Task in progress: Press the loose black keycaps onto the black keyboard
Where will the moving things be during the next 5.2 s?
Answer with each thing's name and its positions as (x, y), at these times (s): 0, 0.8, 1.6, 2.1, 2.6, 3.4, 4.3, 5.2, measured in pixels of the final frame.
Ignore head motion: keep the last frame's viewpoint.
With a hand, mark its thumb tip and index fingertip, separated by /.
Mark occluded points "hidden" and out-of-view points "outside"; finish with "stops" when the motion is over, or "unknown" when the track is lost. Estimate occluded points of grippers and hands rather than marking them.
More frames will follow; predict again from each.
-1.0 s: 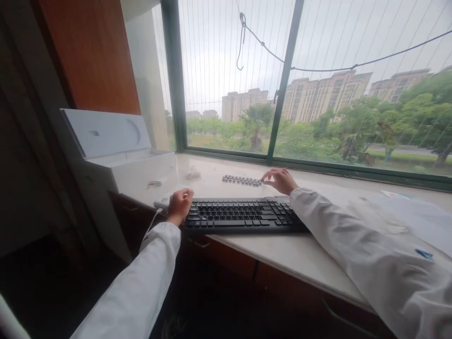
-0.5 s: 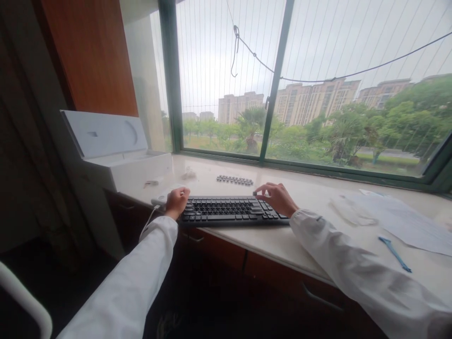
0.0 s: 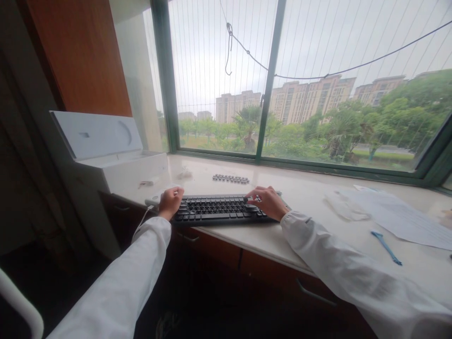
left hand: (182, 189)/(182, 198) (205, 185)/(200, 195) (246, 202)/(245, 200) (246, 202)/(241, 204) (244, 203)/(245, 203) (248, 202)/(241, 206) (236, 189)/(236, 190) (248, 175)/(246, 175)
right hand: (247, 201)/(246, 198) (248, 202)/(245, 202) (248, 202)/(246, 202) (249, 202)/(246, 202) (250, 202)/(247, 204) (254, 203)/(252, 210) (258, 201)/(245, 202) (256, 197)/(252, 201)

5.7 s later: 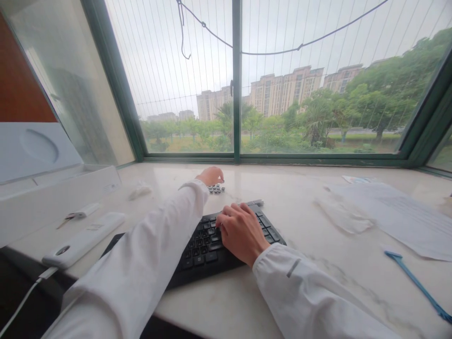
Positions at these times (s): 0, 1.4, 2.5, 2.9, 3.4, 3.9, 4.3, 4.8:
small black keycap: (220, 184) (204, 233) (206, 233) (206, 234) (205, 233) (204, 234) stops
left hand: (223, 182)/(223, 181) (204, 238)/(205, 234) (205, 238)/(206, 235) (204, 238)/(204, 235) (200, 235)/(204, 237) (194, 239)/(203, 239) (195, 240)/(196, 242) (196, 242)/(194, 245)
right hand: (223, 223)/(220, 229) (220, 231)/(211, 235) (219, 232)/(208, 236) (219, 232)/(208, 238) (220, 232)/(206, 235) (219, 232)/(207, 237) (218, 233)/(206, 239) (216, 235)/(208, 245)

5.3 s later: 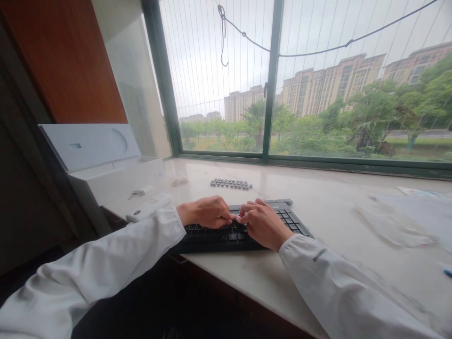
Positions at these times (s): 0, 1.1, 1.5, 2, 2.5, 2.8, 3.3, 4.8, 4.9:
left hand: (231, 222)/(225, 227) (232, 223)/(225, 228) (240, 217)/(225, 221) (239, 221)/(236, 215) (239, 221)/(236, 216) (239, 221)/(234, 216) (239, 221)/(234, 216) (232, 223)/(231, 213) (232, 223)/(231, 213)
right hand: (244, 219)/(241, 229) (250, 220)/(240, 229) (251, 219)/(239, 225) (252, 219)/(237, 224) (246, 219)/(237, 221) stops

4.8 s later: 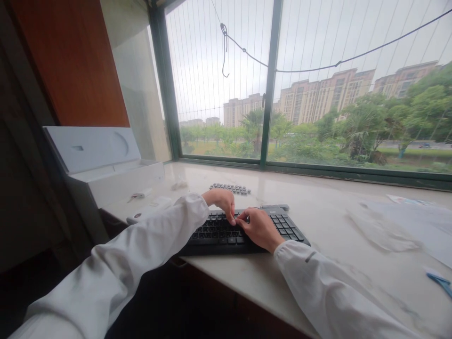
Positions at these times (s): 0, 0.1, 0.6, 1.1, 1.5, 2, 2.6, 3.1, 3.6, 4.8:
left hand: (232, 228)/(231, 218) (232, 228)/(230, 218) (233, 228)/(230, 218) (235, 228)/(234, 217) (235, 226)/(235, 220) (235, 224)/(234, 222) (235, 224)/(236, 223) (233, 228)/(226, 232) (229, 225)/(230, 232) (229, 189)/(224, 197)
right hand: (238, 220)/(238, 223) (238, 220)/(238, 223) (237, 220)/(238, 223) (239, 220)/(239, 225) (240, 222)/(239, 226) (240, 218)/(240, 223) (239, 224)/(238, 229) (240, 227)/(243, 233) (239, 225)/(241, 231) (239, 221)/(245, 229)

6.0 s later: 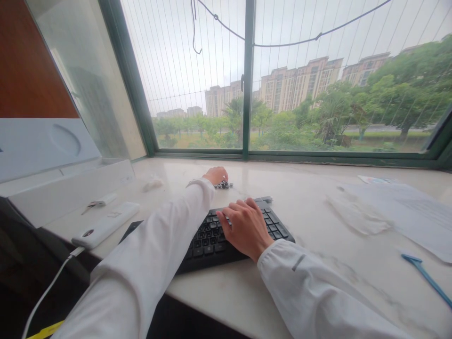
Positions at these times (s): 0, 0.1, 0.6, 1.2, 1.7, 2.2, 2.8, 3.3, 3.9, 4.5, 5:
small black keycap: (225, 183) (225, 183) (227, 175) (221, 189) (204, 224) (206, 226) stops
left hand: (227, 181)/(227, 181) (227, 180)/(227, 181) (228, 176)/(228, 173) (223, 193)/(222, 187) (204, 230)/(209, 222) (206, 231)/(208, 225) (208, 232)/(210, 224) (204, 231)/(209, 228) (203, 231)/(208, 231) (203, 229)/(205, 229) (204, 230)/(210, 225)
right hand: (220, 212)/(225, 221) (220, 212)/(225, 222) (220, 213)/(226, 223) (220, 215)/(225, 224) (217, 219)/(224, 227) (217, 219)/(224, 229) (215, 222)/(223, 231) (214, 224)/(223, 233) (215, 223)/(224, 232) (212, 229)/(222, 237) (211, 233)/(218, 240)

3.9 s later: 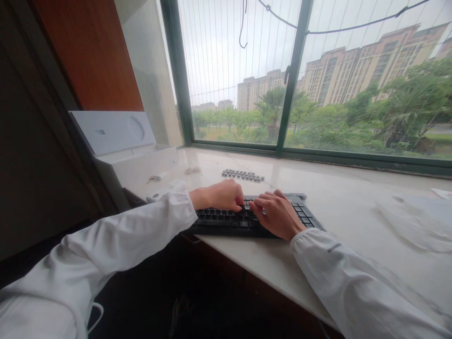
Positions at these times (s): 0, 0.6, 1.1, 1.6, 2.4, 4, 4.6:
left hand: (240, 208)/(244, 208) (240, 206)/(241, 207) (240, 207)/(245, 205) (237, 209)/(241, 211) (240, 210)/(232, 215) unknown
right hand: (251, 203)/(258, 212) (249, 206)/(256, 215) (248, 209)/(252, 217) (248, 210)/(252, 217) (246, 211)/(249, 216) (249, 205)/(254, 214) (251, 202)/(257, 212)

